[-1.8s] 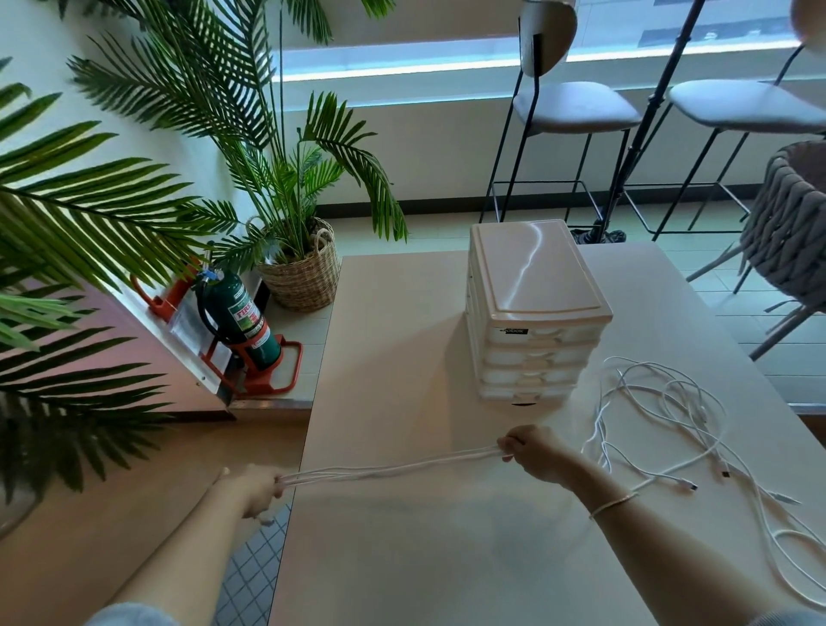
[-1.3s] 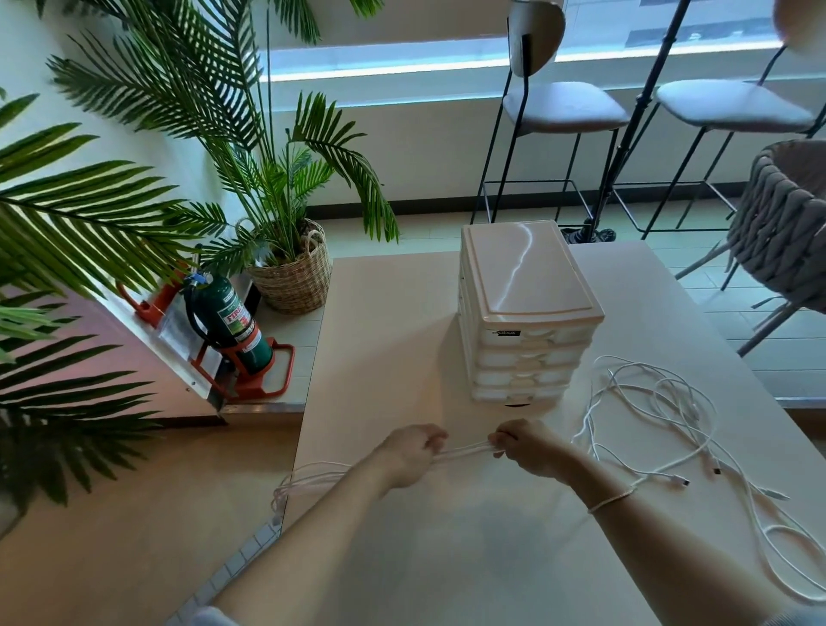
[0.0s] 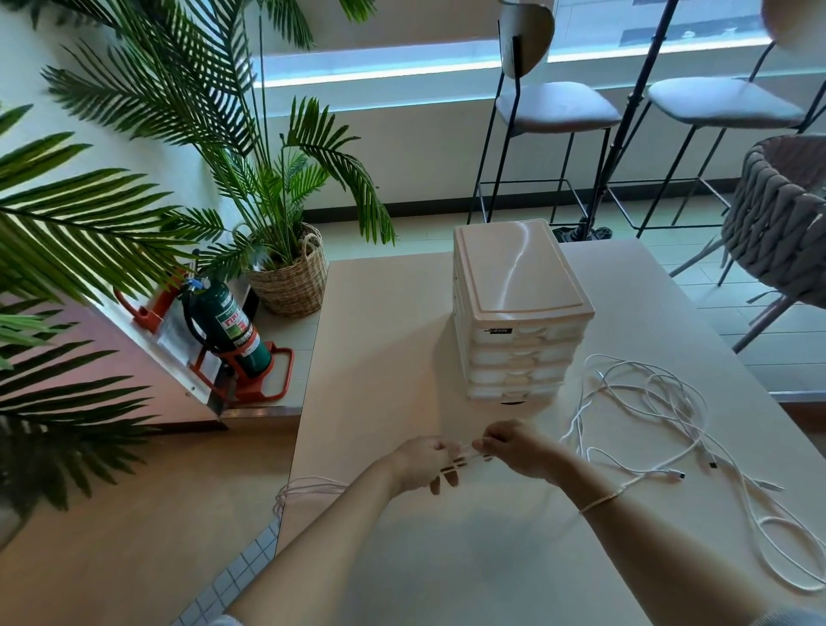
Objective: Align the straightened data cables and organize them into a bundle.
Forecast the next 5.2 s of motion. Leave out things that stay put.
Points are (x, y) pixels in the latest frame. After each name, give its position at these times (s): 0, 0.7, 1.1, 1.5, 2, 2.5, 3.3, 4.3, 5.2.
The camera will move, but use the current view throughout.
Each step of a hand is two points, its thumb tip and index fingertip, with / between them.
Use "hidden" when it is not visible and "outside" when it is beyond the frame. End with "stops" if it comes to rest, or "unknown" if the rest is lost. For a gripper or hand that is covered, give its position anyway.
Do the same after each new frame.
bunch of white data cables: (467, 457) (460, 463) (463, 458) (448, 450) (454, 454) (460, 453) (464, 463) stops
left hand: (459, 444)/(461, 463) (463, 458)/(456, 472) (467, 454)/(455, 467) (442, 436)/(437, 456) (433, 463)/(430, 479) (306, 468)/(300, 492) (442, 471)/(442, 469) (463, 450)/(466, 475) (453, 447)/(448, 466)
right hand: (474, 439)/(491, 456) (460, 451)/(468, 472) (464, 441)/(472, 465) (456, 443)/(463, 471) (470, 435)/(480, 463) (489, 433)/(497, 455) (478, 439)/(486, 455) (470, 455)/(470, 477) (475, 477)/(474, 486)

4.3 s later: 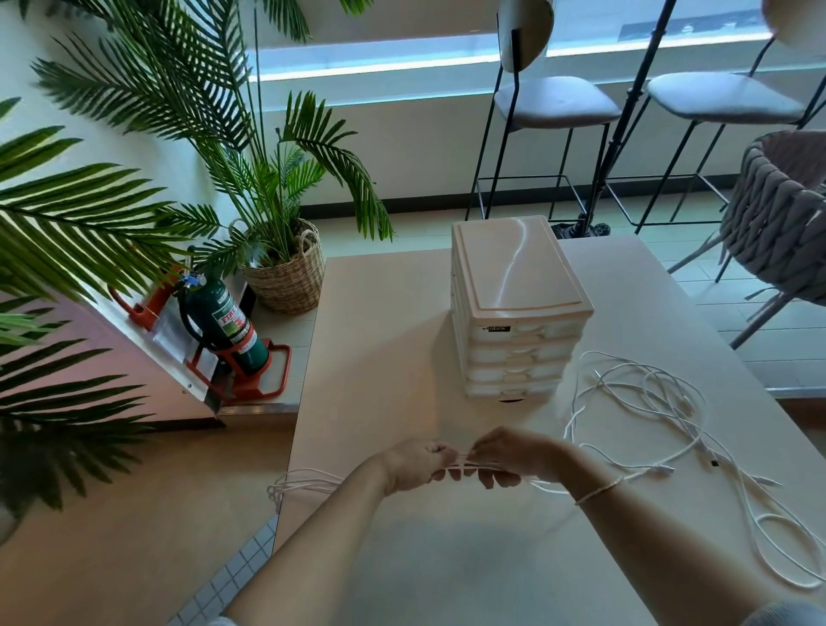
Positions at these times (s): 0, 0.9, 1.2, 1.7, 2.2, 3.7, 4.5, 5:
bunch of white data cables: (462, 467) (462, 462) (459, 455) (462, 459) (467, 459) (465, 460) (499, 455) (453, 445)
left hand: (461, 449)/(464, 473) (451, 445)/(446, 465) (451, 450)/(441, 470) (453, 458)/(444, 479) (324, 481)/(318, 502) (460, 452)/(459, 465) (432, 429)/(434, 449) (442, 440)/(441, 459)
right hand: (468, 454)/(468, 476) (473, 475)/(472, 485) (468, 441)/(469, 462) (471, 450)/(474, 469) (496, 443)/(499, 462) (461, 459)/(466, 468) (645, 427)/(636, 427) (462, 454)/(452, 454)

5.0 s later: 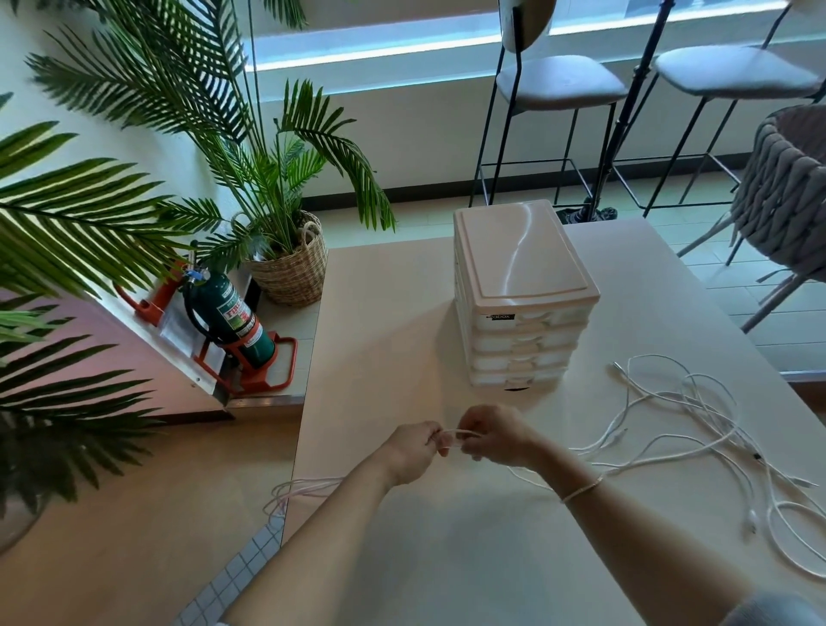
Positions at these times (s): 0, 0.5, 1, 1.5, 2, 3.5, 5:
bunch of white data cables: (457, 435) (467, 448) (480, 449) (514, 436) (460, 445) (469, 444) (473, 452)
left hand: (445, 430)/(446, 448) (456, 445)/(453, 460) (460, 443)/(457, 461) (442, 437)/(443, 455) (451, 437)/(451, 455) (458, 448)/(455, 468) (454, 440)/(451, 458)
right hand: (466, 444)/(456, 444) (482, 461)/(475, 458) (512, 451)/(507, 466) (659, 412)/(647, 411) (467, 452)/(471, 462) (466, 418)/(467, 431) (492, 461)/(488, 475)

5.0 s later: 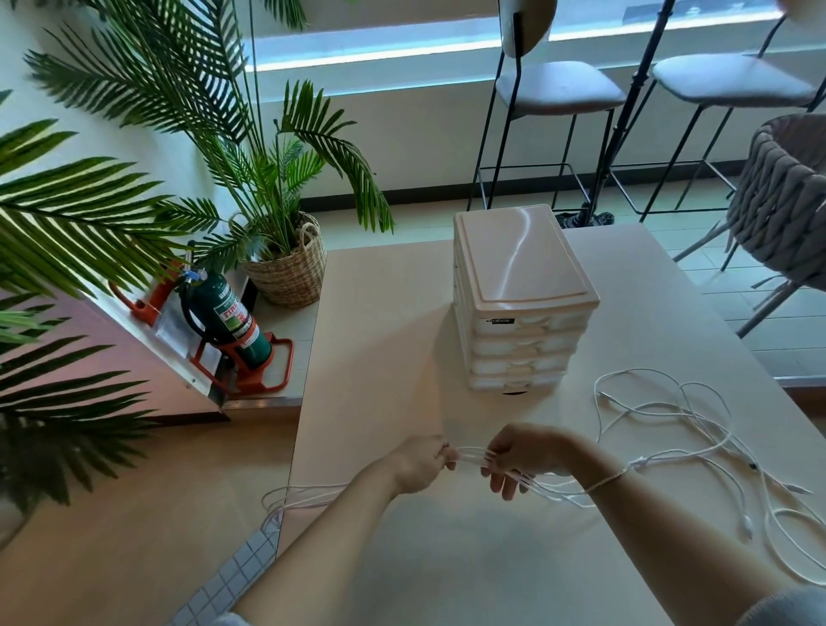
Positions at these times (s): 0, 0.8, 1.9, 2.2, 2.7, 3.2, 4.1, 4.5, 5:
bunch of white data cables: (472, 456) (489, 439) (489, 448) (505, 457) (511, 458) (444, 449) (467, 475) (478, 455) (510, 444)
left hand: (453, 443)/(450, 461) (452, 434)/(445, 450) (423, 438)/(420, 456) (415, 447)/(414, 464) (427, 444)/(421, 462) (431, 443)/(429, 462) (433, 451)/(431, 468) (445, 445)/(442, 462) (431, 445)/(429, 464)
right hand: (491, 464)/(487, 479) (533, 445)/(520, 444) (539, 470)/(519, 445) (584, 395)/(591, 388) (615, 368)/(607, 351) (455, 451)/(453, 458) (457, 471)/(459, 471) (488, 452)/(512, 455) (597, 417)/(593, 426)

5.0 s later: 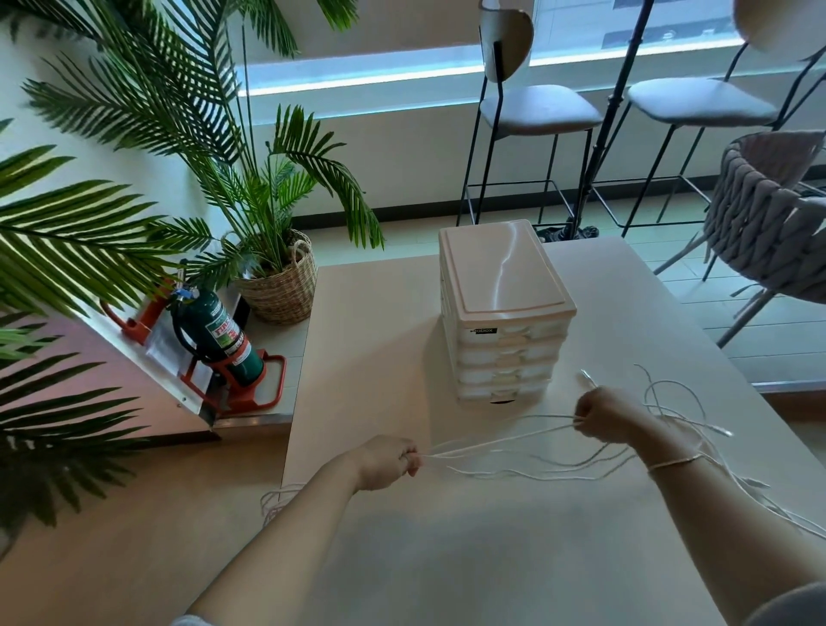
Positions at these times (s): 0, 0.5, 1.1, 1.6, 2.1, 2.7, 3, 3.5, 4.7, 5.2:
bunch of white data cables: (497, 450) (518, 436) (540, 422) (538, 452) (522, 453) (457, 469) (458, 471) (443, 452) (453, 450) (439, 444)
left hand: (420, 454)/(418, 472) (420, 456)/(417, 472) (420, 454)/(420, 471) (414, 461)/(416, 479) (427, 453)/(425, 467) (432, 452)/(431, 471) (434, 451)/(430, 467) (435, 453)/(431, 471) (442, 449)/(445, 464) (426, 437)/(428, 450)
right hand: (580, 422)/(576, 431) (659, 333)/(671, 357) (646, 277)/(666, 284) (646, 295)/(696, 264) (617, 405)/(622, 399) (456, 460)/(442, 468) (461, 462)/(443, 479) (440, 431)/(457, 453) (448, 422)/(452, 449) (442, 447)/(454, 466)

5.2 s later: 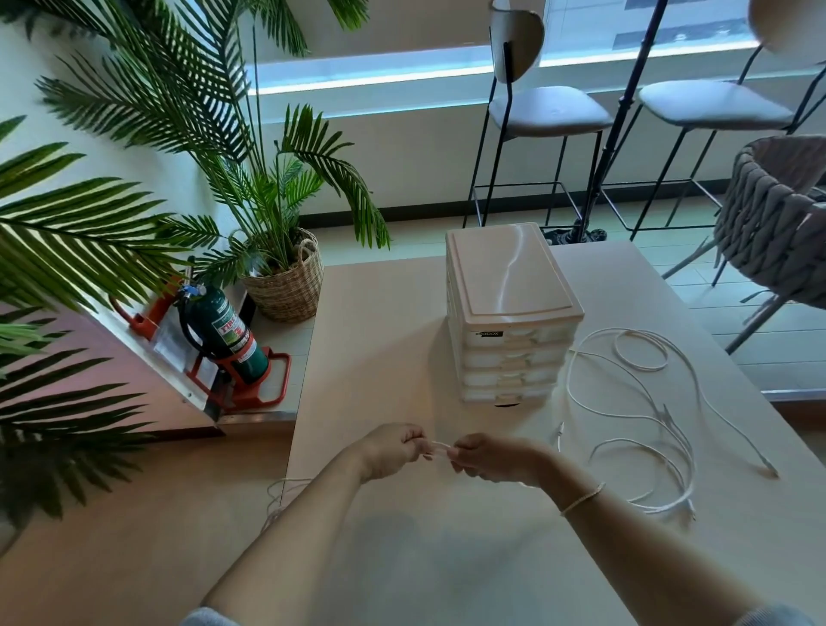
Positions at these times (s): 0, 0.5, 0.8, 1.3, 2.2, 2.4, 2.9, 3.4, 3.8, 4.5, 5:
bunch of white data cables: (443, 448) (445, 452) (449, 452) (452, 456) (452, 452) (449, 455) (444, 474) (460, 454) (475, 457) (483, 473) (487, 457)
left hand: (430, 440)/(432, 454) (425, 445)/(429, 458) (427, 444)/(436, 441) (429, 449)/(435, 452) (428, 466)/(432, 473) (402, 486)/(396, 492) (375, 473)/(385, 461) (453, 439)/(451, 458) (470, 455)/(474, 472) (465, 453)/(461, 469) (455, 448)/(450, 463)
right hand: (446, 451)/(458, 471) (457, 447)/(461, 470) (464, 463)/(467, 480) (467, 447)/(469, 470) (467, 438)/(478, 459) (472, 441)/(481, 461) (463, 460)/(474, 481) (461, 446)/(472, 471) (467, 435)/(479, 457) (501, 487)/(498, 490) (526, 457)/(512, 457)

